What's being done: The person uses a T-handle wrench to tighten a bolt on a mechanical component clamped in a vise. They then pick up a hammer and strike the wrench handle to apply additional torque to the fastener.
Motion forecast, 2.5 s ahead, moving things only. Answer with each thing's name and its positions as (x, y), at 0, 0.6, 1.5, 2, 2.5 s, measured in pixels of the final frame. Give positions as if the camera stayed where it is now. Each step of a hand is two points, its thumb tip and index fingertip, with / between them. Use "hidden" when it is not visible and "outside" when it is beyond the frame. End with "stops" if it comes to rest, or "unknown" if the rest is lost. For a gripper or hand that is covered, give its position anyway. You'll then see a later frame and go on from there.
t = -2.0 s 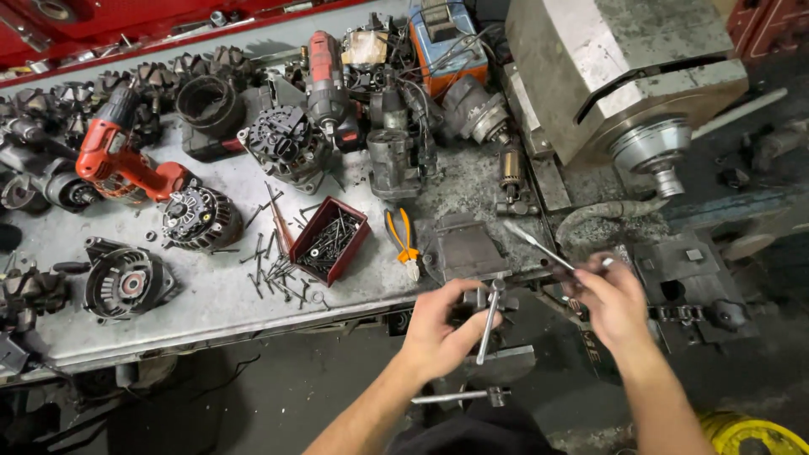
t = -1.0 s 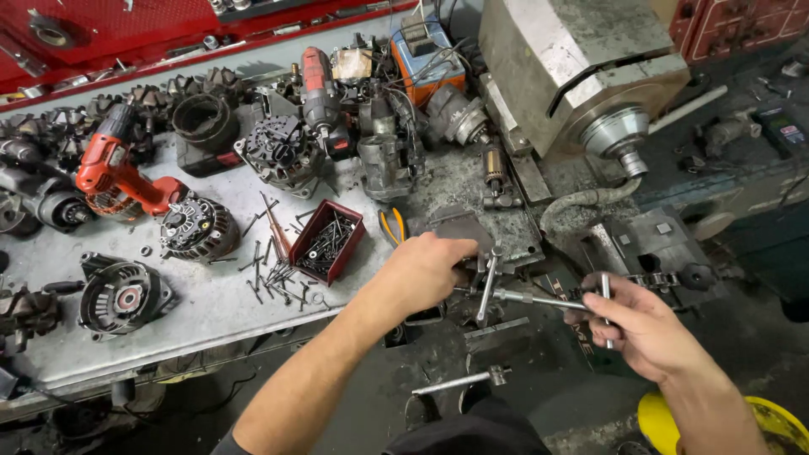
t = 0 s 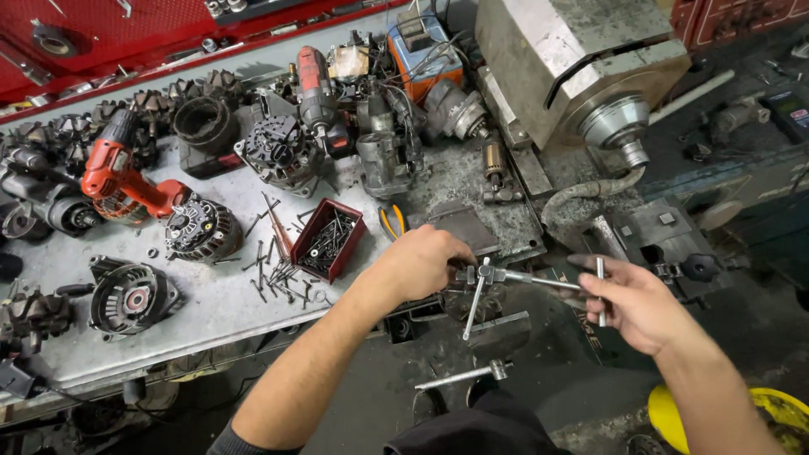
T-handle socket wrench: (556, 284) (554, 283) (553, 296) (525, 234) (500, 228)
left hand: (447, 275)/(470, 262) (437, 271)/(471, 263) (439, 266)/(463, 260) (441, 290)/(456, 268) (455, 311)/(451, 301)
right hand: (587, 275)/(576, 257) (582, 276)/(571, 262) (581, 331)/(582, 315) (529, 267)/(538, 244) (519, 269)/(516, 241)

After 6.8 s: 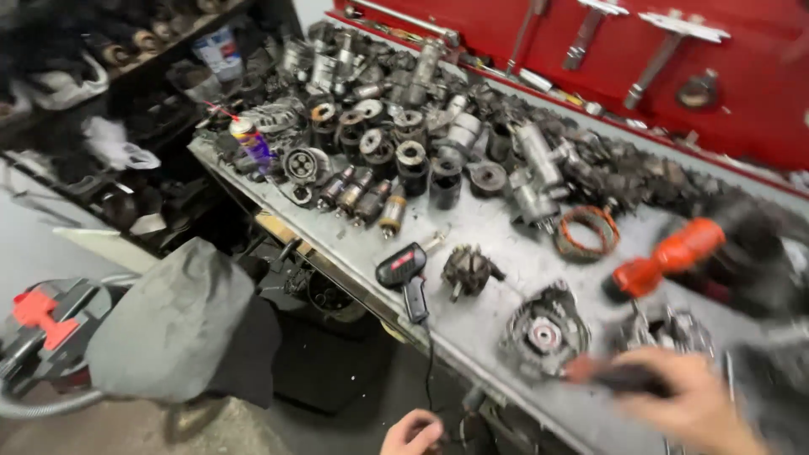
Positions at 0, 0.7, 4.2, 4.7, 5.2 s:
long screwdriver with black and red handle: (607, 375) outside hidden outside outside
left hand: (434, 432)/(436, 429) outside unknown
right hand: (622, 395)/(618, 366) outside unknown

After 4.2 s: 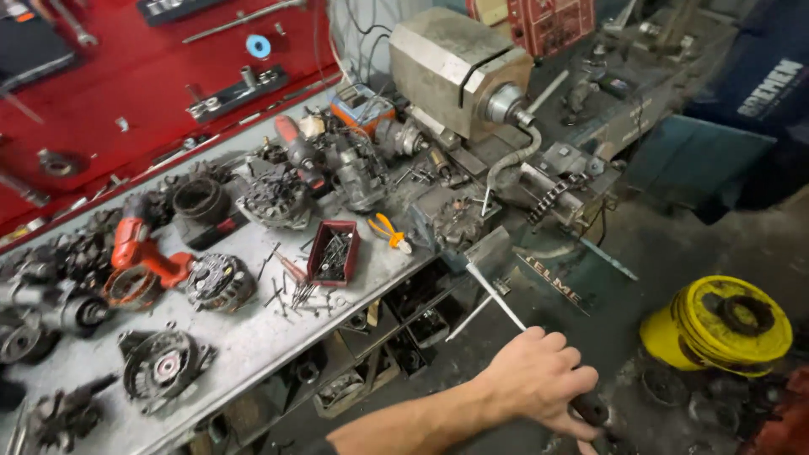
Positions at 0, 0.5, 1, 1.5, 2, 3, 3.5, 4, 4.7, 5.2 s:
long screwdriver with black and red handle: (531, 335) (496, 287) (494, 295) (507, 311) (511, 312) (491, 307) (488, 310) (485, 313) (486, 299) (488, 311)
hammer with dark handle: hidden (573, 435) (554, 416) (555, 438) (551, 444) (503, 450) (480, 432) (477, 421) (486, 414) (474, 445)
left hand: (587, 436)/(558, 387) (524, 361)/(504, 328) (512, 366)/(503, 331) (520, 387)/(516, 354) (517, 390)/(517, 356) (496, 364)/(492, 353) (488, 361)/(487, 354) (491, 363)/(487, 356) (493, 358)/(491, 346) (481, 362)/(480, 357)

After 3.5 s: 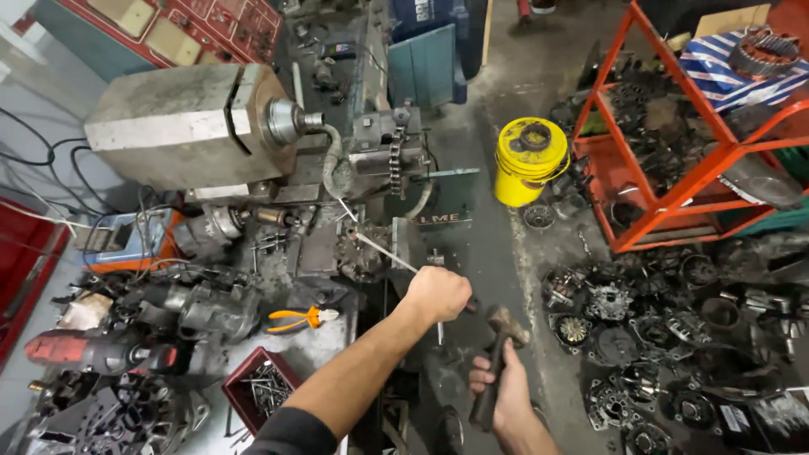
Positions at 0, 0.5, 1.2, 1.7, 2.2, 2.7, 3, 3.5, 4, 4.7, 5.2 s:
long screwdriver with black and red handle: (418, 272) (419, 276) (411, 266) (420, 273) (418, 272) (418, 271) (418, 272) (416, 270) (417, 276) (418, 270) (444, 301)
hammer with dark handle: (499, 350) (491, 346) (492, 335) (504, 363) (503, 360) (487, 341) (492, 342) (500, 334) (493, 335) (505, 327) (508, 355)
left hand: (456, 303)/(450, 300) (458, 302)/(452, 301) (458, 297)/(448, 292) (454, 309)/(449, 306) (452, 308)/(447, 305) (451, 305)/(449, 301) (457, 303)/(451, 299) (458, 294)/(456, 292) (456, 297)/(453, 295) (460, 293)/(457, 290) (492, 338)/(485, 326)
right hand: (508, 339)/(489, 355) (503, 334)/(488, 351) (499, 330)/(483, 347) (511, 351)/(497, 368) (509, 348)/(496, 364) (497, 331)/(484, 354) (500, 327)/(485, 352) (503, 320)/(492, 339) (499, 318)/(489, 339) (507, 314)/(497, 331) (501, 342)/(501, 356)

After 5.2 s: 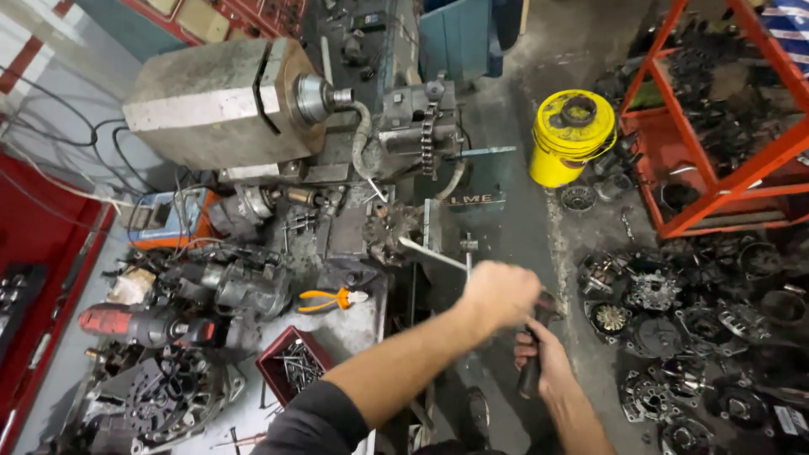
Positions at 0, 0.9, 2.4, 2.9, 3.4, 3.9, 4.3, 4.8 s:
long screwdriver with black and red handle: (475, 272) (405, 370) (430, 278) (460, 234) (456, 234) (453, 235) (451, 234) (441, 238)
hammer with dark handle: (537, 330) (490, 274) (524, 256) (571, 315) (576, 336) (568, 338) (566, 334) (524, 247)
left hand: (523, 309)/(516, 298) (457, 369)/(443, 361) (497, 273)/(471, 260) (532, 298)/(497, 264) (516, 290)/(489, 262) (504, 290)/(483, 261) (494, 286)/(483, 260) (470, 286)/(468, 275)
right hand: (531, 317)/(529, 331) (476, 292)/(471, 289) (514, 242)/(504, 249) (564, 305)/(554, 307) (566, 327)/(549, 324) (557, 331)/(544, 329) (553, 326)/(547, 334) (494, 251)/(506, 251)

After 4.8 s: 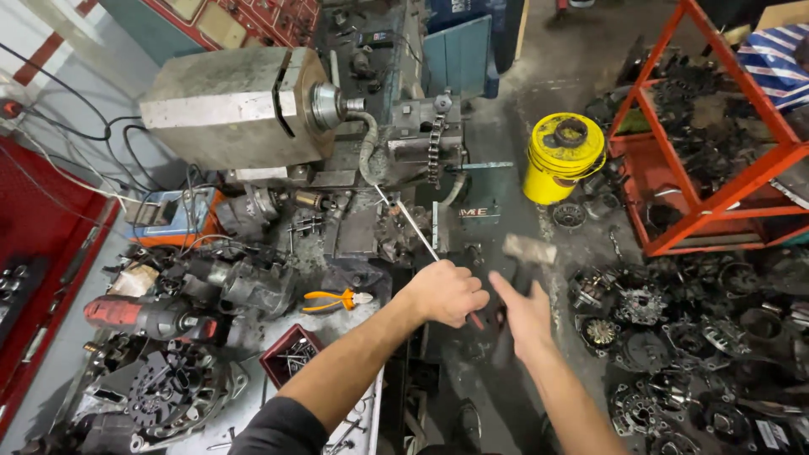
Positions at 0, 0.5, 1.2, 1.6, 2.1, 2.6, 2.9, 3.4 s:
hammer with dark handle: (522, 274) (511, 275) (529, 387) (510, 367) (517, 368) (517, 371) (515, 370) (513, 365)
left hand: (469, 313)/(467, 302) (479, 313)/(479, 301) (487, 311)/(477, 300) (483, 302)/(472, 293) (490, 310)/(482, 303) (482, 309)/(476, 304) stops
right hand: (493, 278)/(504, 277) (486, 279)/(507, 286) (529, 374)/(524, 392) (503, 369)/(501, 389) (505, 366)/(505, 373) (507, 366)/(507, 378) (505, 367)/(504, 374) (500, 368)/(502, 376)

